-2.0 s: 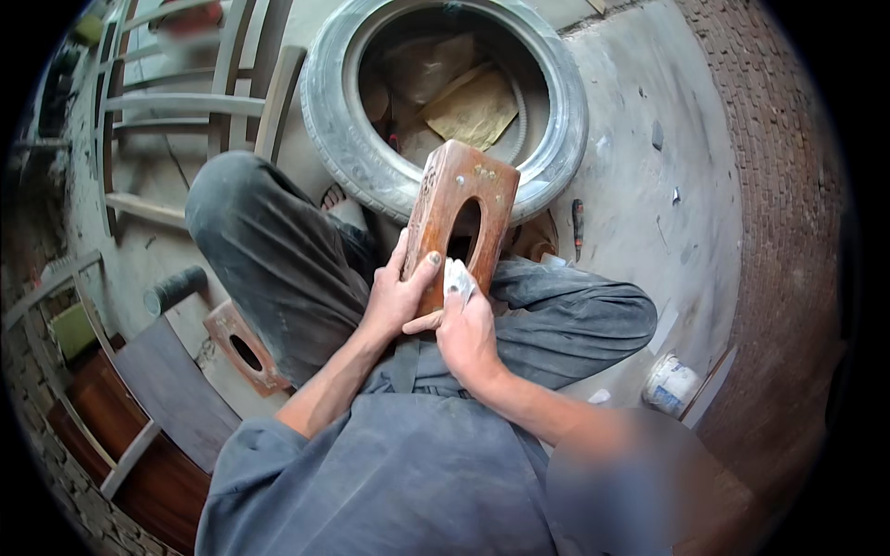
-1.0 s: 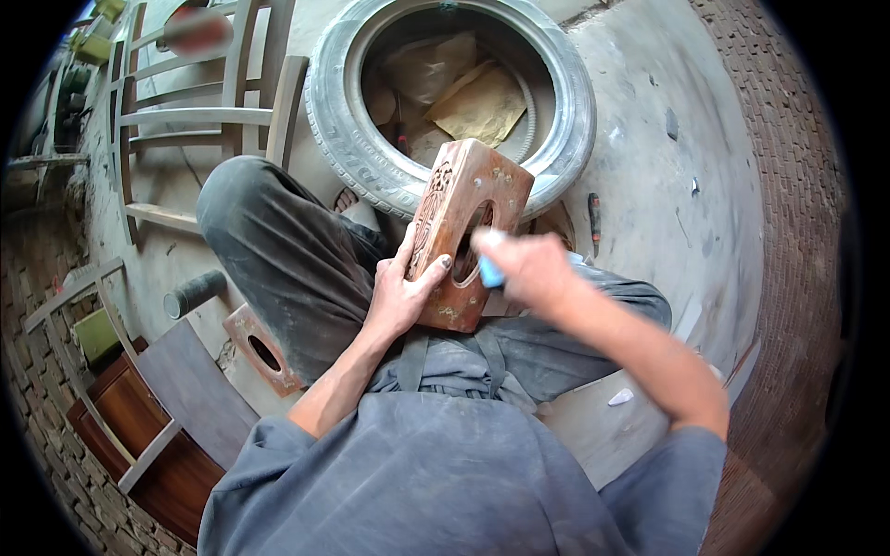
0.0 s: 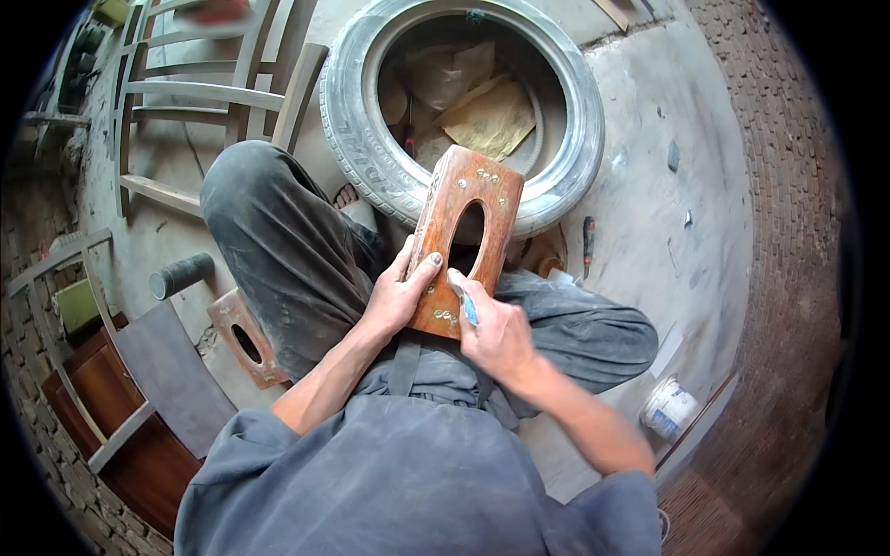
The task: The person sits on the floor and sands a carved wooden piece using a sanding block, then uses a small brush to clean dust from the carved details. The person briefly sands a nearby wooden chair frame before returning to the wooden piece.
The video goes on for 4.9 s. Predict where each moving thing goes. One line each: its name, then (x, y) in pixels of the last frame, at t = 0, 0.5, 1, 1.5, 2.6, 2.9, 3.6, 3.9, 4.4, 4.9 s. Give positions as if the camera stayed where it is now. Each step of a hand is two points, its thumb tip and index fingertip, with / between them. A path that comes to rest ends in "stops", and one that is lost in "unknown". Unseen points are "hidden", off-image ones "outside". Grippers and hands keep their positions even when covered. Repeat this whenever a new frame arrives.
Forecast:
blue sandpaper piece: (464, 302) (501, 208) (504, 171) (507, 216) (524, 220) (512, 209) hidden hidden hidden hidden
right hand: (463, 310)/(458, 274) (492, 213)/(479, 212) (498, 176)/(481, 173) (505, 222)/(487, 227) (535, 210)/(501, 160) (524, 208)/(500, 204) (502, 229)/(499, 224) (502, 210)/(494, 212) (501, 220)/(499, 215) (502, 222)/(500, 217)

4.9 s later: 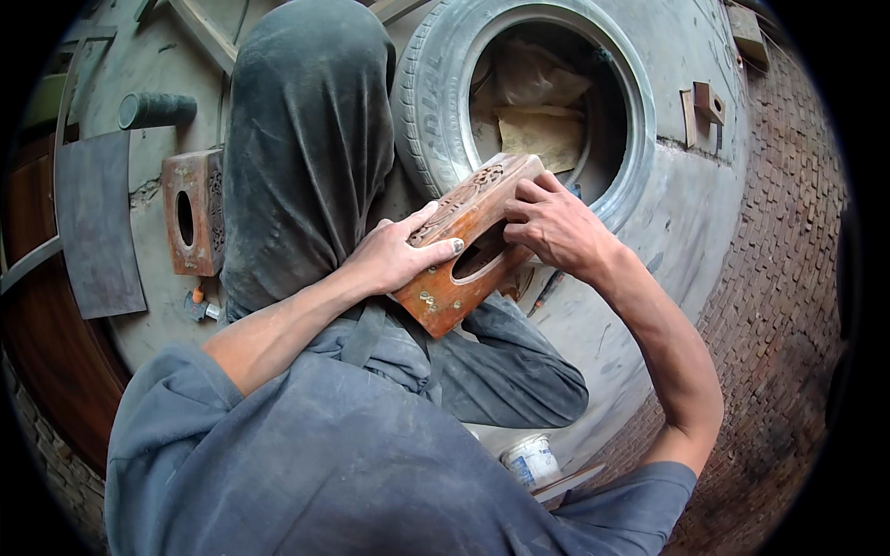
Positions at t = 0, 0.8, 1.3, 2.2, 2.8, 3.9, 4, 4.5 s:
carved wooden tissue box: (469, 246) (475, 241) (480, 242) (473, 235) (467, 237) (463, 224) (473, 223) (512, 218)
blue sandpaper piece: hidden (539, 223) (473, 277) (442, 297) (482, 245) (458, 335) (469, 322) (517, 301)
left hand: (451, 249)/(427, 207) (450, 248)/(430, 208) (454, 248)/(430, 206) (437, 241)/(421, 206) (440, 244)/(425, 208) (446, 255)/(421, 235) (455, 257)/(424, 237) (526, 139)/(492, 106)
right hand: (520, 245)/(520, 239) (483, 277)/(481, 274) (459, 277)/(459, 271) (464, 251)/(464, 249) (512, 215)/(502, 219) (469, 305)/(466, 298) (489, 295)/(486, 285) (532, 273)/(526, 265)

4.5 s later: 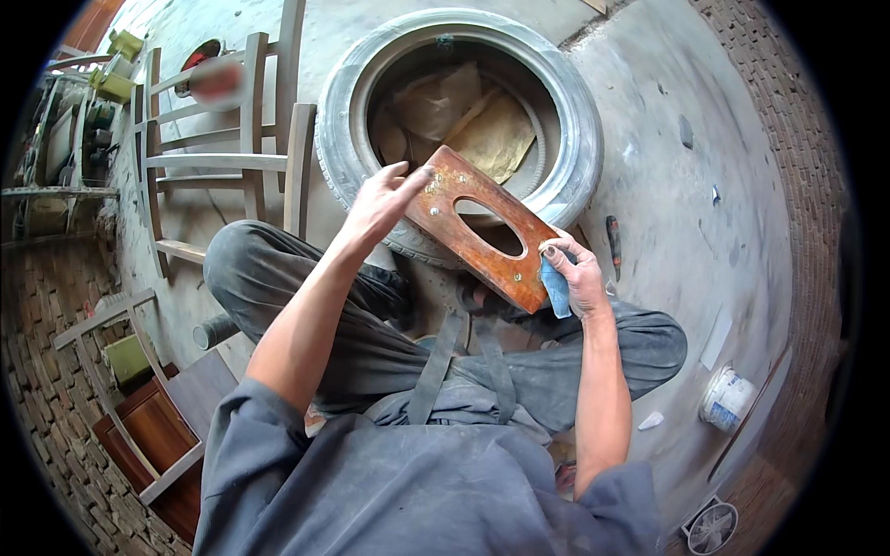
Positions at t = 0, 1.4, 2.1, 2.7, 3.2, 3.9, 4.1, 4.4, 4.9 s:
carved wooden tissue box: (487, 228) (497, 230) (497, 222) (505, 218) (483, 264) (489, 272) stops
blue sandpaper piece: (555, 285) (487, 249) (483, 250) (500, 308) (509, 330) (478, 325) (490, 294) (492, 292) (533, 295)
left hand: (427, 172)/(404, 167) (445, 171)/(450, 166) (446, 171)/(451, 163) (437, 172)/(431, 164) (422, 300)/(392, 287) (442, 314)/(419, 303) (442, 314)/(422, 303) (447, 315)/(421, 302) (443, 308)/(417, 296)
right hand: (546, 252)/(539, 250) (472, 211)/(476, 211) (474, 208)/(477, 213) (500, 268)/(494, 277) (502, 286)/(503, 285) (477, 283)/(479, 286) (498, 255)/(497, 262) (504, 247)/(504, 253) (547, 267)/(551, 248)

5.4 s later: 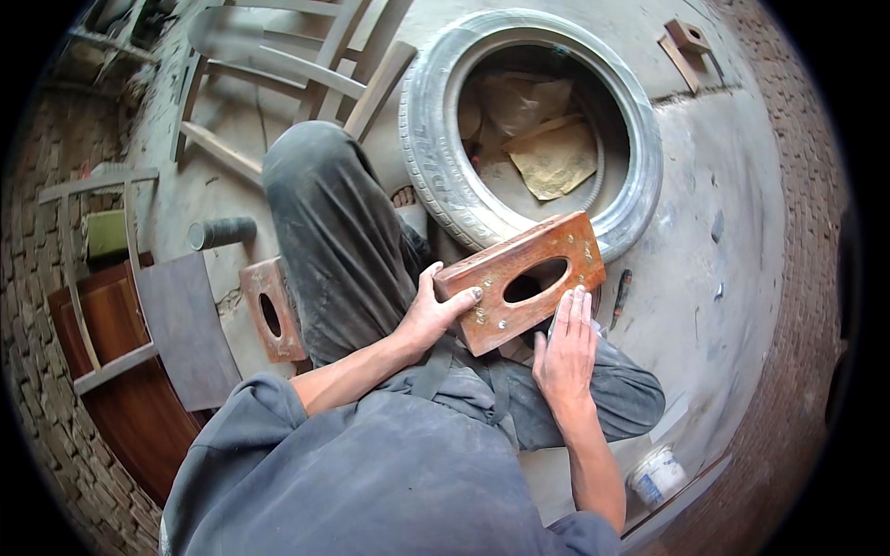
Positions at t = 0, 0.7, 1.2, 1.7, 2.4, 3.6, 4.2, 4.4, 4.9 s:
carved wooden tissue box: (521, 279) (518, 283) (516, 276) (514, 277) (513, 285) (493, 282) stops
blue sandpaper piece: (573, 324) (546, 263) (536, 257) (574, 244) (593, 253) (554, 258) (528, 234) (581, 268) (557, 280)
left hand: (474, 293)/(439, 264) (473, 300)/(443, 263) (469, 292)/(444, 258) (470, 293)/(446, 258) (470, 307)/(443, 271) (482, 287)/(483, 228) stops
right hand: (546, 339)/(571, 293) (546, 275)/(540, 231) (550, 264)/(540, 229) (559, 259)/(553, 223) (591, 240)/(585, 238) (553, 263)/(561, 225) (535, 244)/(545, 210) (575, 265)/(582, 243) (560, 285)/(573, 244)

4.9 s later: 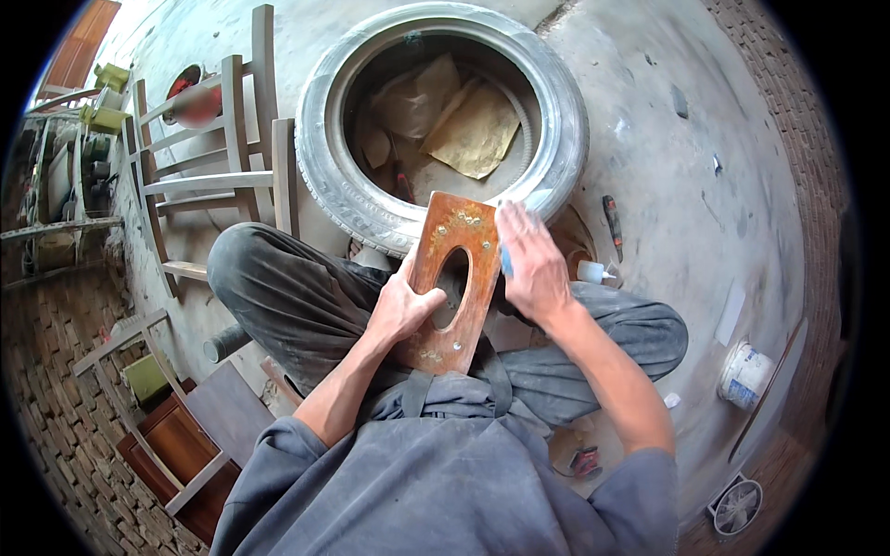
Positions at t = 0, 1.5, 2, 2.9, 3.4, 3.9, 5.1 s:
blue sandpaper piece: (506, 254) (509, 286) (519, 276) (505, 280) (492, 277) (470, 288) (452, 299)
left hand: (439, 294)/(422, 241) (439, 293)/(422, 239) (436, 293)/(423, 238) (438, 290)/(423, 236) (442, 291)/(424, 235) (442, 291)/(422, 236) (447, 319)/(416, 270)
right hand: (514, 257)/(504, 213) (524, 276)/(498, 235) (527, 272)/(498, 234) (517, 271)/(493, 230) (501, 264)/(474, 227) (477, 270)/(452, 233) (461, 284)/(424, 254)

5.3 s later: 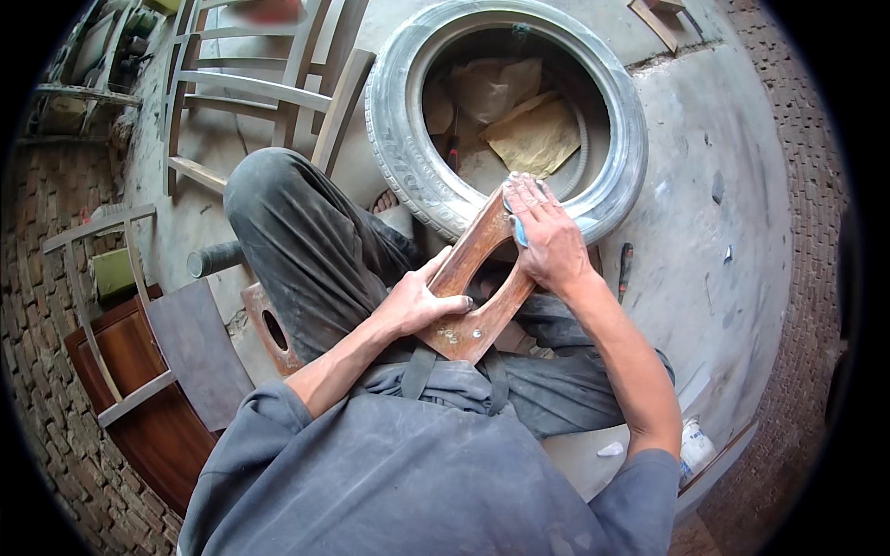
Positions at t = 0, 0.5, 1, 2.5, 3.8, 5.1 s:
blue sandpaper piece: (519, 227) (514, 213) (467, 304) (485, 212) (503, 242) (512, 243)
right hand: (516, 243)/(500, 196) (515, 225)/(505, 180) (485, 287)/(455, 251) (493, 221)/(508, 184) (498, 256)/(484, 214) (510, 259)/(494, 219)

